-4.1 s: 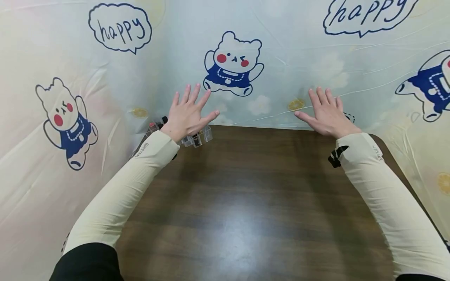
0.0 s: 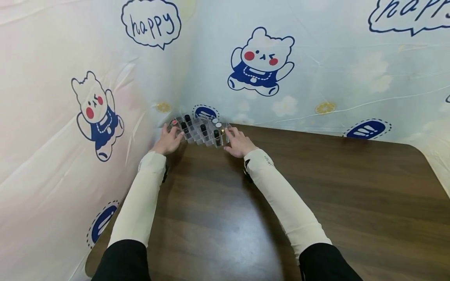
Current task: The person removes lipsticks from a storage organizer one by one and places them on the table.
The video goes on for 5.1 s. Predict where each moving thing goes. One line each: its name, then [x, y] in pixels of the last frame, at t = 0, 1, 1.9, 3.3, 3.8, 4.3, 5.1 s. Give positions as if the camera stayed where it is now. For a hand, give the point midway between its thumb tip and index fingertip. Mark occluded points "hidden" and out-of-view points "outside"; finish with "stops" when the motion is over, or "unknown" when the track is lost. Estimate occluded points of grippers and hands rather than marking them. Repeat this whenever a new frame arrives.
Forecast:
clear plastic lipstick organizer: [201, 131] [206, 137] [211, 141] [214, 147] [218, 148] [223, 150] [232, 155]
slim gold lipstick: [223, 135] [228, 139] [231, 143] [237, 148] [240, 149] [244, 151] [254, 155]
black lipstick tube: [217, 137] [222, 142] [226, 146] [232, 150] [234, 151] [239, 153] [249, 157]
left hand: [174, 131] [177, 134] [171, 126] [176, 131] [178, 131] [183, 133] [191, 137]
right hand: [218, 138] [224, 141] [229, 137] [233, 139] [236, 140] [240, 142] unknown

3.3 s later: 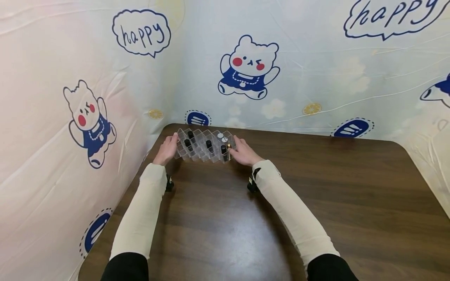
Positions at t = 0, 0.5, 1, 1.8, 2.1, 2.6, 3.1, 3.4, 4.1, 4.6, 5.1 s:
clear plastic lipstick organizer: [203, 146] [206, 146] [211, 149] [219, 152] [223, 154] [228, 156] [235, 159] [240, 162] [253, 168] [262, 174] [268, 177]
slim gold lipstick: [229, 150] [231, 151] [236, 153] [246, 157] [250, 159] [256, 162] [263, 165] [269, 168] [283, 175] [294, 180] [300, 184]
black lipstick tube: [224, 152] [226, 153] [231, 155] [240, 159] [245, 161] [251, 164] [258, 168] [264, 171] [277, 179] [288, 184] [295, 189]
left hand: [169, 136] [171, 136] [176, 137] [184, 141] [189, 144] [195, 149] [201, 159] [205, 161] [214, 166] [223, 171] [227, 176]

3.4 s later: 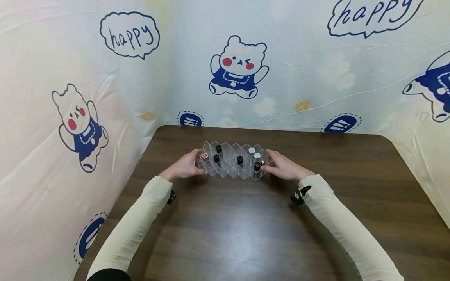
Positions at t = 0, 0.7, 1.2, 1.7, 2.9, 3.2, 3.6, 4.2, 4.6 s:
clear plastic lipstick organizer: [233, 161] [246, 166] [255, 171] [261, 175] stops
slim gold lipstick: [262, 165] [275, 171] [286, 176] [292, 180] stops
black lipstick tube: [257, 169] [270, 175] [281, 181] [287, 185] [290, 187] stops
left hand: [198, 161] [208, 166] [216, 170] [221, 175] [223, 178] [224, 174] [232, 169] unknown

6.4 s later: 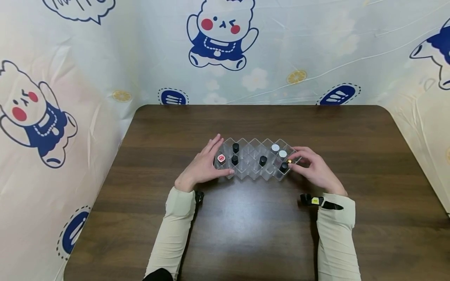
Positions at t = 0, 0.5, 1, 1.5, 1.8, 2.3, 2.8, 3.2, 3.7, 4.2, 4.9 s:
slim gold lipstick: [289, 163] [289, 163] [290, 160] [291, 159] [292, 159] [295, 157] [301, 154] [309, 153] [314, 152] [312, 152] [309, 152]
right hand: [283, 163] [284, 163] [285, 159] [287, 158] [287, 157] [291, 154] [299, 150] [308, 148] [311, 147] [309, 147] [305, 149]

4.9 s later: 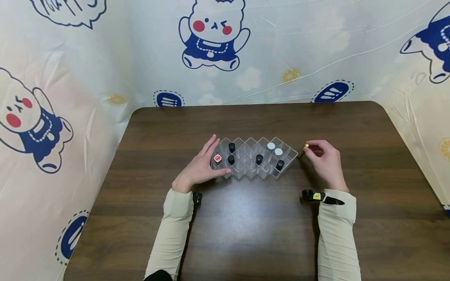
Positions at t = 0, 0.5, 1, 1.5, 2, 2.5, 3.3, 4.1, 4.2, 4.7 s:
right hand: [300, 146] [299, 146] [298, 145] [298, 145] [299, 145] [304, 143] [275, 152] [275, 164] stops

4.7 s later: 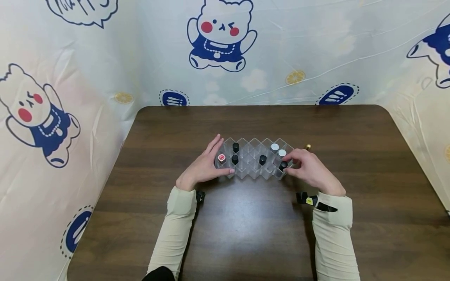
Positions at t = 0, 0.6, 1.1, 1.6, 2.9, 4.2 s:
right hand: [278, 167] [278, 166] [278, 166] [278, 165] [279, 162] [284, 159]

